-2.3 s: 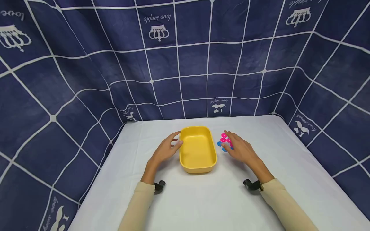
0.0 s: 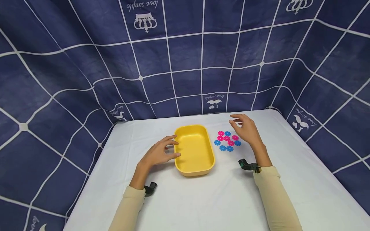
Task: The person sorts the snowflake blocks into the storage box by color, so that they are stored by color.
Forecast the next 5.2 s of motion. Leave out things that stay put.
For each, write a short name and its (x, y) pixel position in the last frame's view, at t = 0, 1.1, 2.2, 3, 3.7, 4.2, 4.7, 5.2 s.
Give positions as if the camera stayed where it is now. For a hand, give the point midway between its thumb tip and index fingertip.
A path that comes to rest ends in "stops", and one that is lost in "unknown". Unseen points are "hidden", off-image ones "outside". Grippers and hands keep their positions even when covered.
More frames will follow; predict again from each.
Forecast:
blue snowflake block: (228, 133) (228, 133) (228, 133) (229, 131) (229, 123) (232, 119) (229, 119) (219, 123)
right hand: (230, 119) (228, 132) (229, 134) (230, 133) (230, 124) (233, 120) (231, 121) (219, 125)

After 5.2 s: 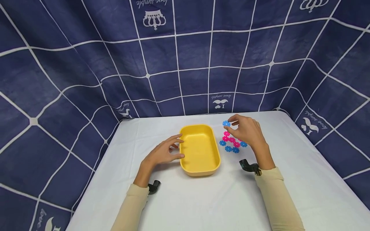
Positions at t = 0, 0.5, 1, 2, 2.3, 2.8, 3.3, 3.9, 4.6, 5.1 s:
blue snowflake block: (227, 124) (217, 125) (204, 127) (192, 136) (191, 138) (188, 144) (186, 150) (187, 154) (187, 159) (188, 162)
right hand: (227, 125) (217, 126) (203, 129) (190, 137) (189, 140) (187, 146) (183, 152) (184, 158) (185, 163) (185, 165)

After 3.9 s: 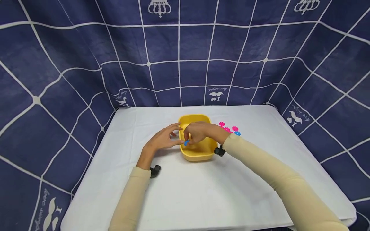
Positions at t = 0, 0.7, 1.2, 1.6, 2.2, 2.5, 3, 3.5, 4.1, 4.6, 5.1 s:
blue snowflake block: (187, 142) (186, 147) (187, 149) stops
right hand: (185, 145) (185, 150) (185, 152) (187, 153) (187, 152) (185, 148) (184, 139) (186, 136) (199, 130) (212, 127) (221, 127)

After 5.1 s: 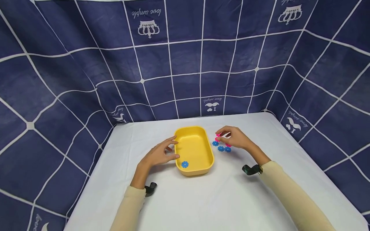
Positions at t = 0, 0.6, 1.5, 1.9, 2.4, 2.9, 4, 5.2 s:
blue snowflake block: (221, 148) (221, 148) (221, 148) (221, 148) (221, 148) (220, 148) (221, 147) (224, 137)
right hand: (216, 137) (219, 137) (219, 144) (219, 148) (220, 150) (220, 150) (221, 149) (224, 138)

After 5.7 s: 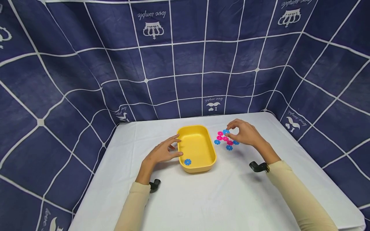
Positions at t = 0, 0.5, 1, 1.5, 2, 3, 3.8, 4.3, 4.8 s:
blue snowflake block: (226, 132) (223, 132) (215, 133) (206, 135) (198, 136) (186, 137) (183, 142) (184, 148) (184, 152)
right hand: (226, 134) (223, 134) (214, 135) (204, 136) (197, 137) (184, 138) (182, 144) (182, 150) (182, 153)

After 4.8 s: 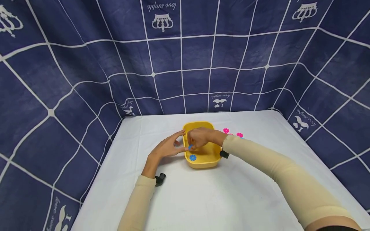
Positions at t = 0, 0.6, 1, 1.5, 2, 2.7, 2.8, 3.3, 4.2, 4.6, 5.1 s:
right hand: (188, 149) (188, 152) (189, 153) (189, 153) (190, 152) (188, 143) (189, 142) (188, 138) (202, 132) (210, 129) (218, 129)

